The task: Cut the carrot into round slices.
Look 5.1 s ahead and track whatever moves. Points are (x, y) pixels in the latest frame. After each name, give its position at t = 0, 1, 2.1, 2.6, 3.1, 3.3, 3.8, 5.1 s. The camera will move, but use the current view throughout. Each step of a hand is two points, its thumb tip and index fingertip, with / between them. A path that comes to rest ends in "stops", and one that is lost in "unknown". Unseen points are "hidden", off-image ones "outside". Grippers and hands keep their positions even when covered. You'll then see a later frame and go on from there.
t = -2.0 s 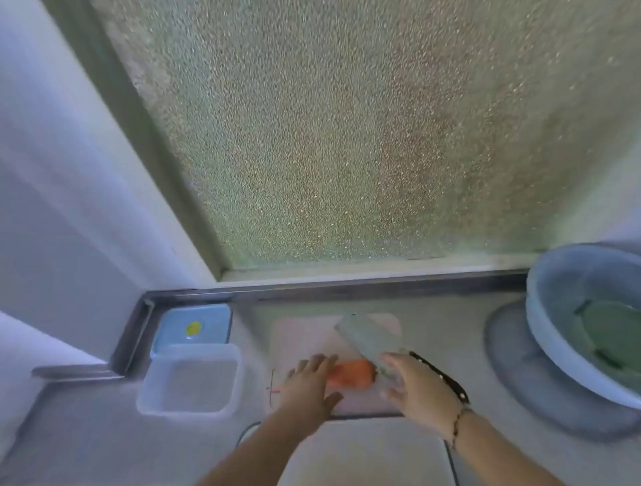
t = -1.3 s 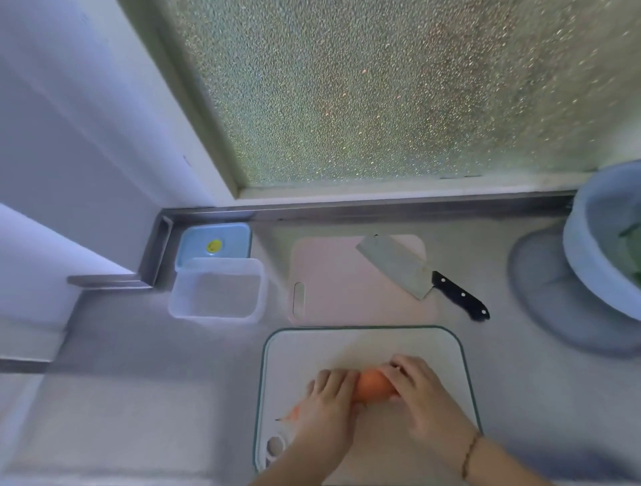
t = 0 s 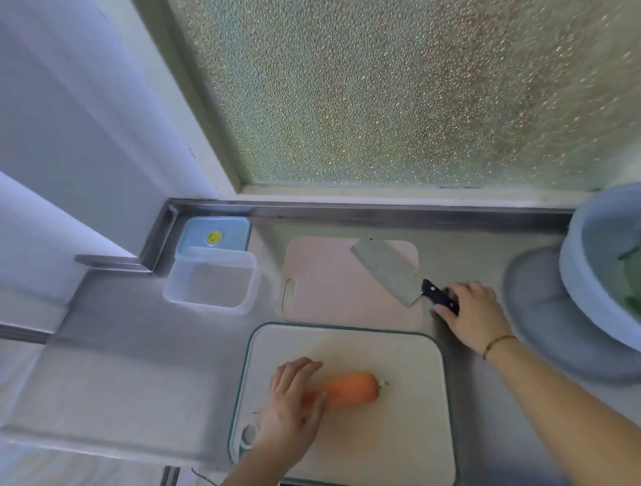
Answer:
cleaver with black handle: (401, 278) (401, 278) (394, 422) (384, 425) (388, 423) (382, 404) (379, 394) hidden
carrot stem end: hidden hidden hidden hidden hidden hidden (378, 380) (396, 299)
left hand: (324, 391)/(322, 364) (330, 395)/(324, 370) (356, 402)/(366, 384) (357, 400)/(369, 386) (355, 399)/(370, 387) (355, 395)/(370, 386) (357, 393)/(372, 385) (389, 295)/(387, 288)
right hand: (438, 307)/(449, 293) (433, 301)/(437, 289) (395, 457)/outside outside (414, 463)/outside (395, 426)/(382, 454) (381, 415)/(377, 458) unknown

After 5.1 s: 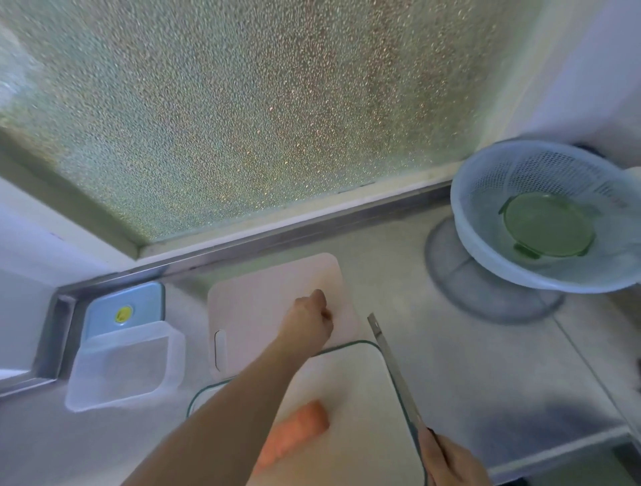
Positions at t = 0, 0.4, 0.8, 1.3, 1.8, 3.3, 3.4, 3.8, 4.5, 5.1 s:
orange carrot: (292, 433) (292, 433) (279, 446) (283, 436) (287, 433) (285, 428) stops
cleaver with black handle: hidden (370, 408) (332, 429) (327, 448) (330, 450) (305, 422) (299, 404) (294, 404) (311, 444) (289, 399)
left hand: (318, 313)/(317, 305) (318, 347)/(314, 338) (302, 453)/(312, 409) (301, 454)/(309, 411) (300, 444)/(311, 413) (299, 438)/(306, 411) (303, 437)/(306, 413) (296, 436)/(294, 406) (298, 436)/(300, 414) (295, 431)/(296, 411)

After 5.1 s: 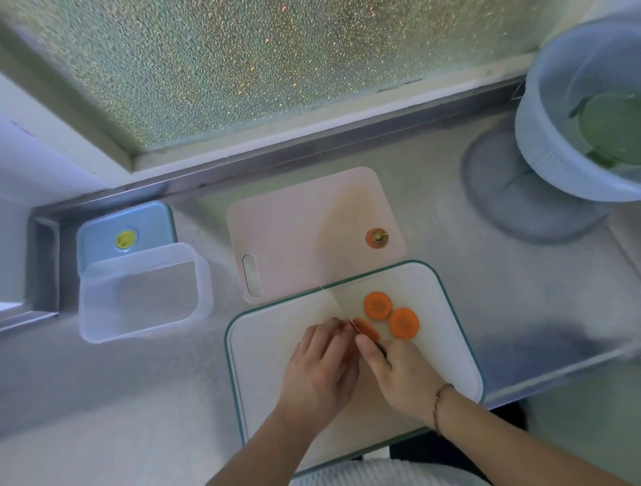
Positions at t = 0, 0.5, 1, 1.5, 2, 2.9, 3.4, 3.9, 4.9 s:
cleaver with black handle: (350, 320) (377, 358) (353, 331) (351, 325) (362, 349) (356, 343) (358, 353) stops
left hand: (349, 351)/(349, 332) (348, 359)/(355, 338) (351, 354)/(355, 333) (347, 359)/(351, 341) (345, 359)/(349, 343) (344, 363)/(348, 341) (341, 362)/(348, 340) (341, 364)/(347, 345) (340, 362)/(341, 350)
right hand: (358, 334)/(350, 346) (407, 397)/(423, 427) (375, 360)/(397, 399) (376, 355)/(408, 394) (389, 385)/(423, 429) (383, 377)/(409, 416) (385, 387)/(414, 428) (379, 384)/(404, 424) (382, 394)/(410, 430)

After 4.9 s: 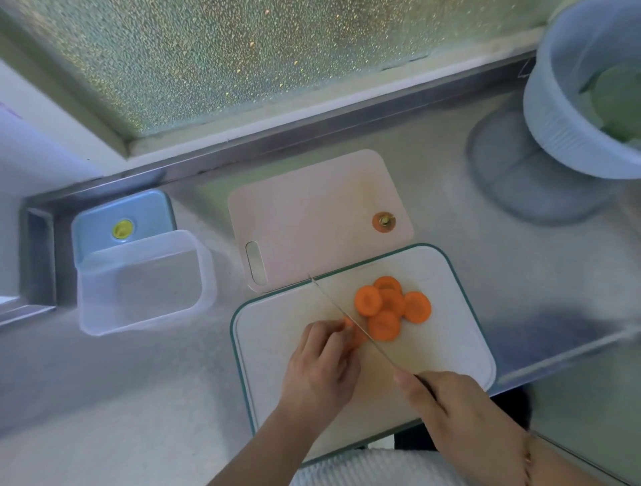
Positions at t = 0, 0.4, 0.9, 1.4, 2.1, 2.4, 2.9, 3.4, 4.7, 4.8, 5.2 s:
orange carrot: (344, 343) (345, 342) (343, 342) (344, 346) (341, 343) (339, 345) (339, 348) (339, 341) (323, 341) (323, 341) hidden
cleaver with black handle: (368, 336) (362, 335) (336, 294) (360, 338) (343, 320) (341, 320) (337, 314) (327, 297) (459, 269) stops
pile of round carrot slices: (390, 308) (390, 308) (390, 308) (390, 308) (390, 308) (390, 308) (390, 308) (390, 308) (402, 300) (403, 300) (369, 278)
left hand: (351, 348)/(352, 336) (351, 349)/(355, 337) (346, 351)/(353, 334) (349, 350)/(353, 336) (349, 343)/(346, 333) (348, 343)/(343, 331) (350, 342)/(345, 336) (348, 347)/(344, 322) (415, 334)/(412, 282) (412, 323)/(410, 286) (384, 292)/(379, 256)
right hand: (399, 377)/(427, 414) (391, 370)/(417, 410) (361, 320)/(375, 358) (382, 371)/(416, 410) (359, 346)/(394, 386) (356, 343)/(399, 384) (353, 333)/(378, 376) (355, 320)/(364, 360) (495, 285)/(498, 349) stops

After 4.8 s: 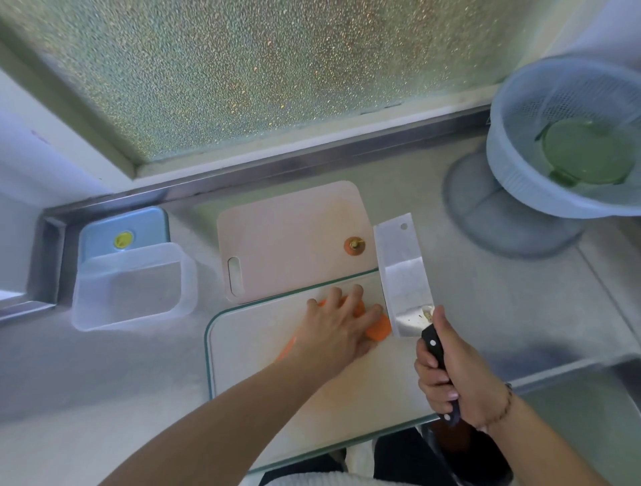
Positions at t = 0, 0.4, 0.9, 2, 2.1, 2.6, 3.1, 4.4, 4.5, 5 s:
orange carrot: (287, 350) hidden hidden (285, 373) (284, 373) (286, 372) (285, 374) (279, 376) (279, 378) (277, 383)
cleaver with black handle: (407, 289) (407, 287) (382, 291) (287, 372) (285, 369) (277, 352) (273, 352) (264, 362) (262, 362) (264, 346)
pile of round carrot slices: (367, 319) (337, 296) (316, 308) (281, 314) stops
left hand: (372, 341)/(372, 306) (348, 310)/(346, 276) (328, 326)/(307, 285) (290, 377)/(287, 364) (290, 377)/(287, 362) (292, 375)/(289, 359) (288, 382)/(285, 364) (280, 375)/(279, 373) (282, 377)/(281, 373) (285, 373)/(281, 362)
right hand: (435, 305)/(436, 365) (435, 302)/(435, 363) (406, 308)/(416, 368) (311, 411)/(344, 450) (309, 409)/(341, 448) (297, 379)/(326, 420) (294, 387)/(329, 428) (290, 393)/(326, 434) (291, 392)/(325, 436) (282, 371)/(313, 412)

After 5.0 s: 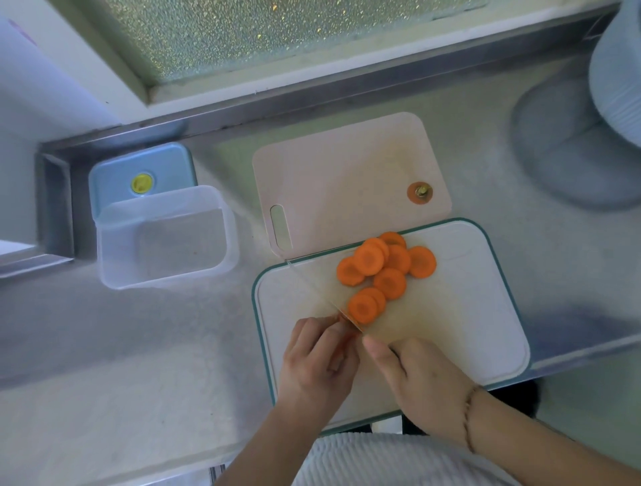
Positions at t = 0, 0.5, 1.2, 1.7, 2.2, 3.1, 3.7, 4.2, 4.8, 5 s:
cleaver with black handle: (337, 309) (338, 315) (335, 314) (331, 320) (308, 296) (319, 313) (327, 256) (338, 338) (327, 332) (323, 327)
left hand: (348, 336)/(349, 325) (349, 340)/(348, 328) (350, 341)/(350, 331) (345, 346)/(347, 329) (345, 343)/(346, 335) (353, 337)/(341, 341) (343, 348)/(345, 332) (342, 356)/(347, 337) (342, 353)/(341, 343) (343, 353)/(340, 342)
right hand: (367, 338)/(400, 382) (374, 351)/(408, 392) (370, 347)/(405, 393) (371, 360)/(414, 401) (338, 323)/(351, 350) (348, 343)/(379, 381) (362, 263)/(386, 316) (379, 374)/(419, 414) (373, 369)/(409, 408) (363, 355)/(403, 397)

